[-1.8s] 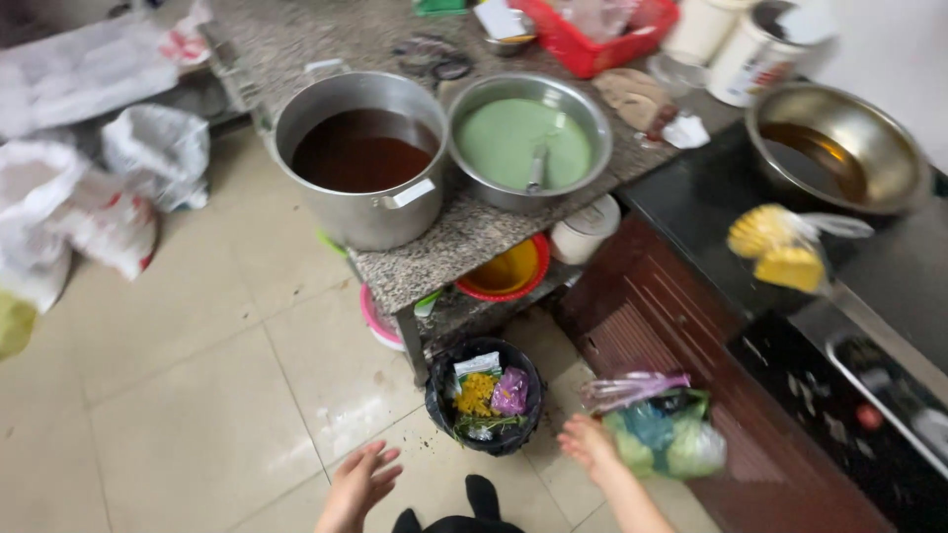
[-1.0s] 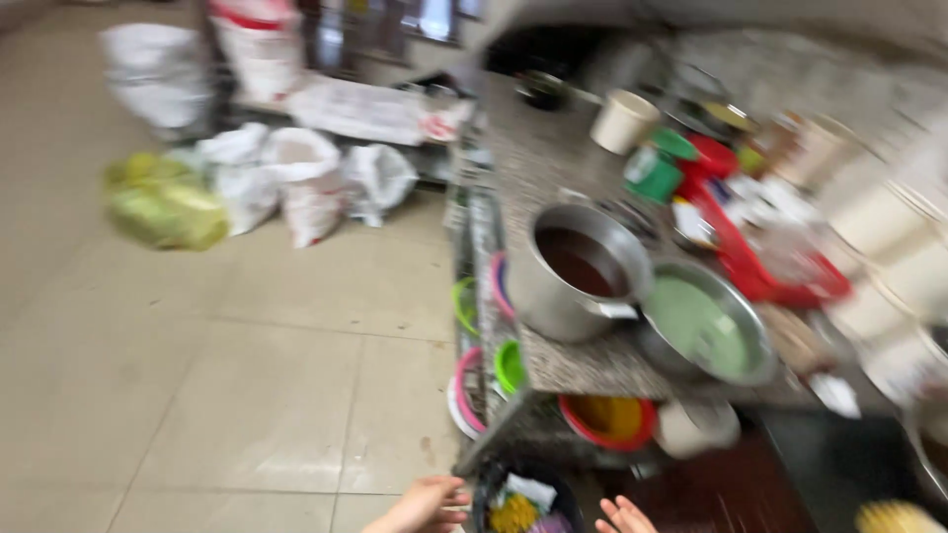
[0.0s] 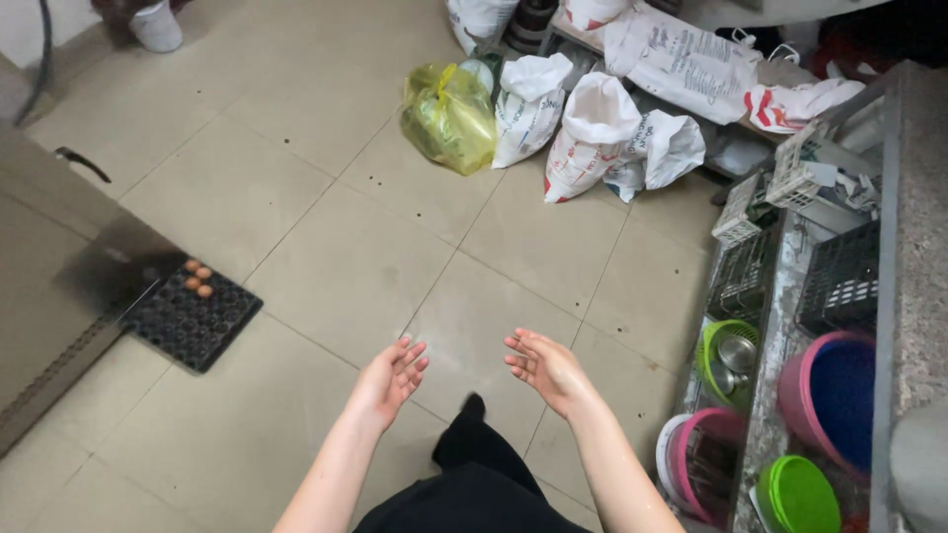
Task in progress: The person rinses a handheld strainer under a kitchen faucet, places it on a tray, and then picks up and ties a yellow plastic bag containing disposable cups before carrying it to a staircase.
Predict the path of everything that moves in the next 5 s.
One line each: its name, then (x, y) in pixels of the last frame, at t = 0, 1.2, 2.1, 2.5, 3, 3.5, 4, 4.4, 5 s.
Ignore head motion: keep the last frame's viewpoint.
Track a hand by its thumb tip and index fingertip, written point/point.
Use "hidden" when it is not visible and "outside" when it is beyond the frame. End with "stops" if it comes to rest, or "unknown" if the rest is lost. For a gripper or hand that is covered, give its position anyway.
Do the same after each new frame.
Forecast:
yellow plastic bag: (447, 118) (447, 118) (445, 113) (446, 125) (440, 105) outside (257, 12) (282, 42) (529, 55)
left hand: (397, 344)/(408, 341) outside outside (296, 15)/(299, 30) (295, 36)/(300, 52) (296, 28)/(297, 32) outside outside outside
right hand: (525, 337)/(514, 332) (448, 11)/(448, 18) (452, 74)/(456, 78) (450, 89)/(458, 90) (443, 73)/(445, 84) outside outside outside (575, 37)/(573, 17)

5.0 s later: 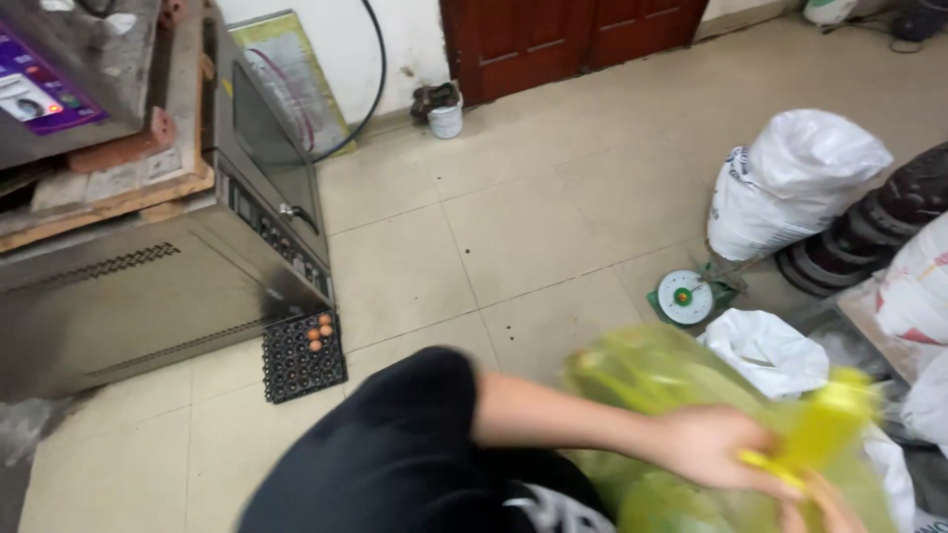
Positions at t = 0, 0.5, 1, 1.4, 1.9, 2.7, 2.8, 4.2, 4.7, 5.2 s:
yellow plastic bag: (696, 437) outside hidden hidden hidden hidden hidden hidden hidden hidden
left hand: (794, 503)/(781, 476) outside unknown
right hand: (786, 493)/(799, 463) outside unknown

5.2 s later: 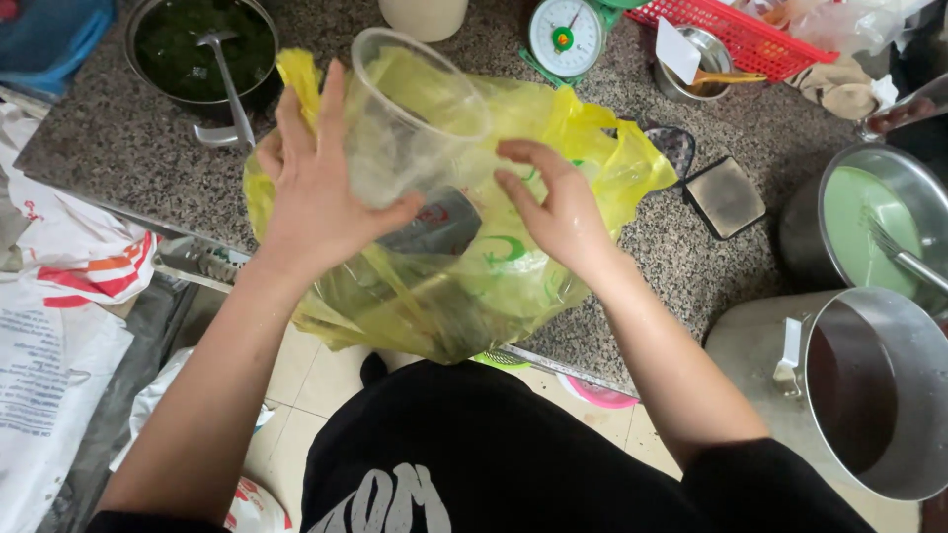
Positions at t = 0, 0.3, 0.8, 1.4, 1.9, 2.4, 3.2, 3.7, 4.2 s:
yellow plastic bag: (444, 225) (448, 234) (443, 224) (461, 213) (458, 222) (454, 233) (443, 227) (436, 238) (422, 249)
single clear plastic cup: (412, 118) (435, 111) (476, 53) (691, 141) (636, 107) (617, 108) hidden hidden hidden
stack of cups in a green-printed plastic sleeve: (521, 237) (521, 237) (521, 237) (521, 237) (521, 237) (521, 237) (532, 242) (534, 249) (684, 250)
left hand: (417, 209)/(331, 69) (433, 203)/(346, 51) (451, 163)/(372, 14) (411, 261)/(405, 184) (415, 329)/(443, 294) (485, 372)/(531, 369) (512, 407)/(543, 402) (439, 374)/(459, 321) (418, 366)/(368, 274)
right hand: (497, 190)/(505, 161) (491, 163)/(516, 92) (561, 105)/(561, 100) (683, 168)/(687, 160) (629, 136)/(629, 128) (622, 128)/(637, 82) (520, 304)/(566, 242) (551, 297)/(581, 252) (795, 257)/(768, 236)

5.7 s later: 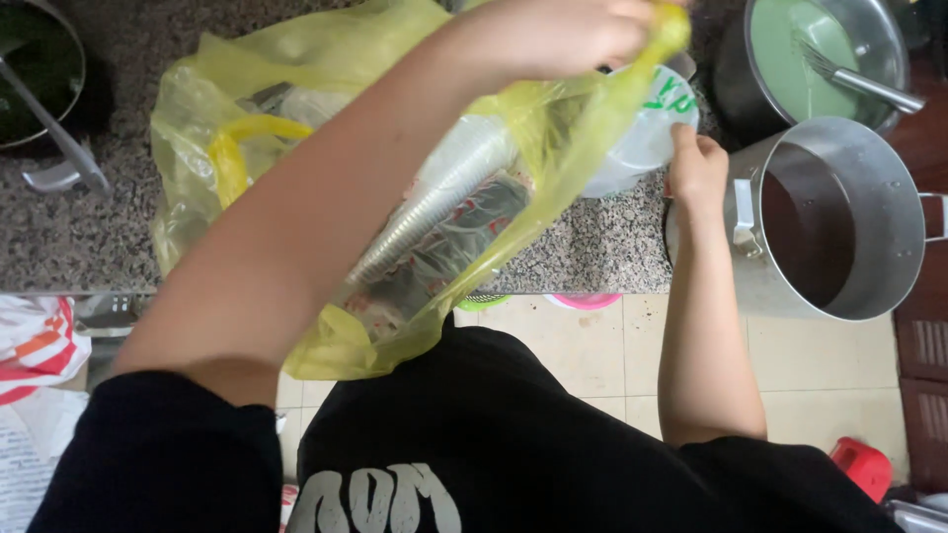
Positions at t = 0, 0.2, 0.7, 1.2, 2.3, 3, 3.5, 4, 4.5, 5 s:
yellow plastic bag: (393, 185) (376, 189) (354, 192) (344, 217) stops
stack of cups in a green-printed plastic sleeve: (644, 130) (633, 129) (683, 16) (597, 60) (413, 137) (405, 171) (403, 190) (394, 202) (393, 170) (406, 145)
left hand: (640, 46)/(663, 37) (512, 32)/(529, 1) (470, 73)/(463, 43) (364, 76)/(350, 31) (323, 108)/(286, 77) (373, 173)/(330, 132) (360, 182)/(340, 156) (341, 171)/(326, 177) (310, 88)/(285, 97) (381, 53)/(334, 58)
right hand: (682, 124)/(669, 140) (689, 123)/(672, 142) (787, 60)/(747, 59) (678, 64)/(628, 40) (556, 57)/(558, 46) (392, 163)/(372, 118) (397, 168)/(379, 134) (376, 173)/(344, 144) (354, 87)/(340, 73) (386, 56)/(388, 27)

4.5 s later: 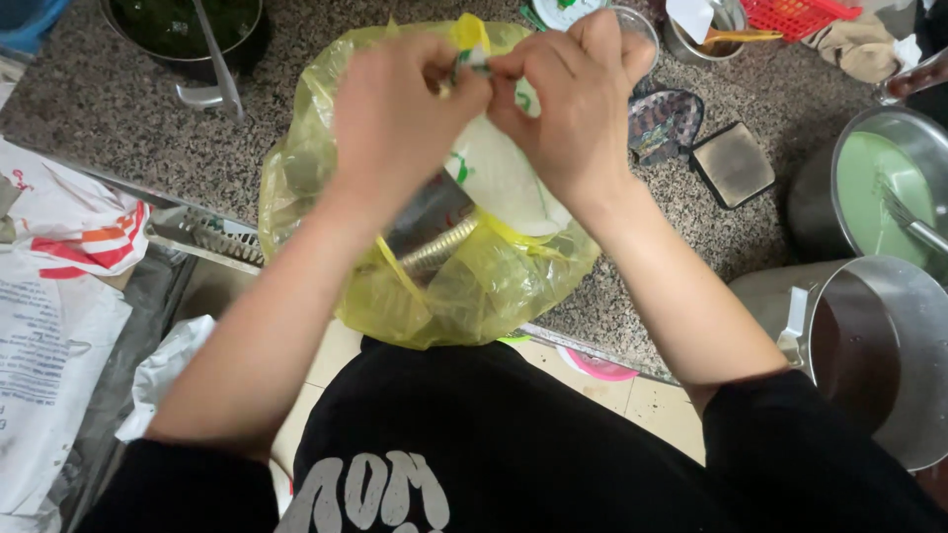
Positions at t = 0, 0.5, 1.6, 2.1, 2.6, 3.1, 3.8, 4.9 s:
stack of cups in a green-printed plastic sleeve: (507, 163) (524, 146) (518, 124) (526, 111) (539, 122) (556, 135) (582, 134) (632, 135)
left hand: (472, 71)/(446, 73) (540, 62)/(498, 55) (466, 18)/outside outside outside outside (569, 63)/outside (648, 90)/(655, 21)
right hand: (506, 82)/(505, 66) (541, 66)/(556, 42) (564, 81)/(574, 57) (584, 96)/(588, 93) (543, 114)/(558, 91) (548, 144)/(568, 156) (612, 80)/(617, 67) (741, 40)/(739, 26)

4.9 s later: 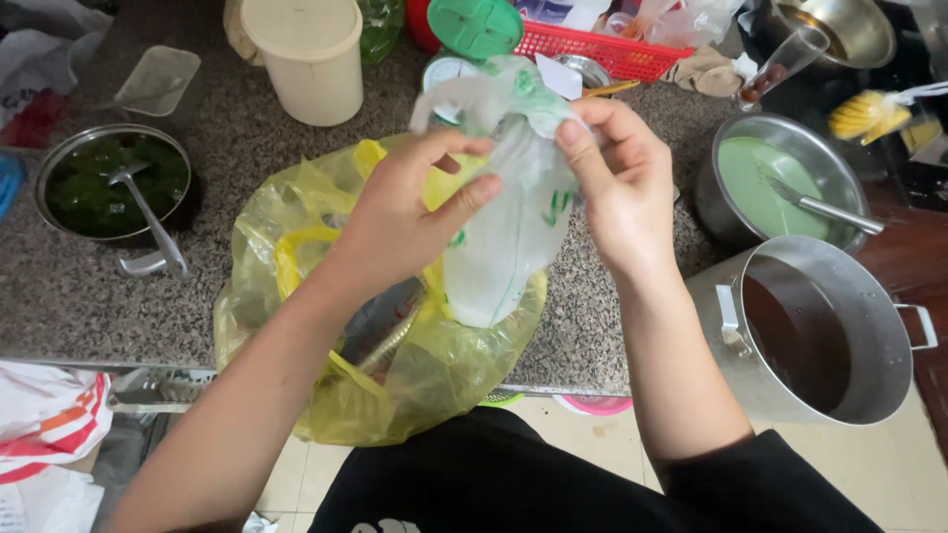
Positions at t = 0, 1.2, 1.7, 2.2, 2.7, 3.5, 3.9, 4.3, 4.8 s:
stack of cups in a green-printed plastic sleeve: (501, 222) (503, 175) (513, 187) (530, 196) (518, 185) (503, 155) (474, 181) (481, 198) (481, 203)
left hand: (498, 189)/(485, 141) (493, 88)/(482, 71) (479, 45)/outside (508, 34)/(484, 25) outside outside (122, 39)/(157, 41) (111, 82)/(136, 77) (371, 194)/(383, 161)
right hand: (554, 137)/(552, 126) (600, 90)/(589, 54) (570, 115)/(573, 89) (643, 36)/outside (744, 18)/(734, 9) (794, 115)/(780, 84) (763, 149)/(771, 150) (751, 171)/(742, 170) (533, 212)/(524, 199)

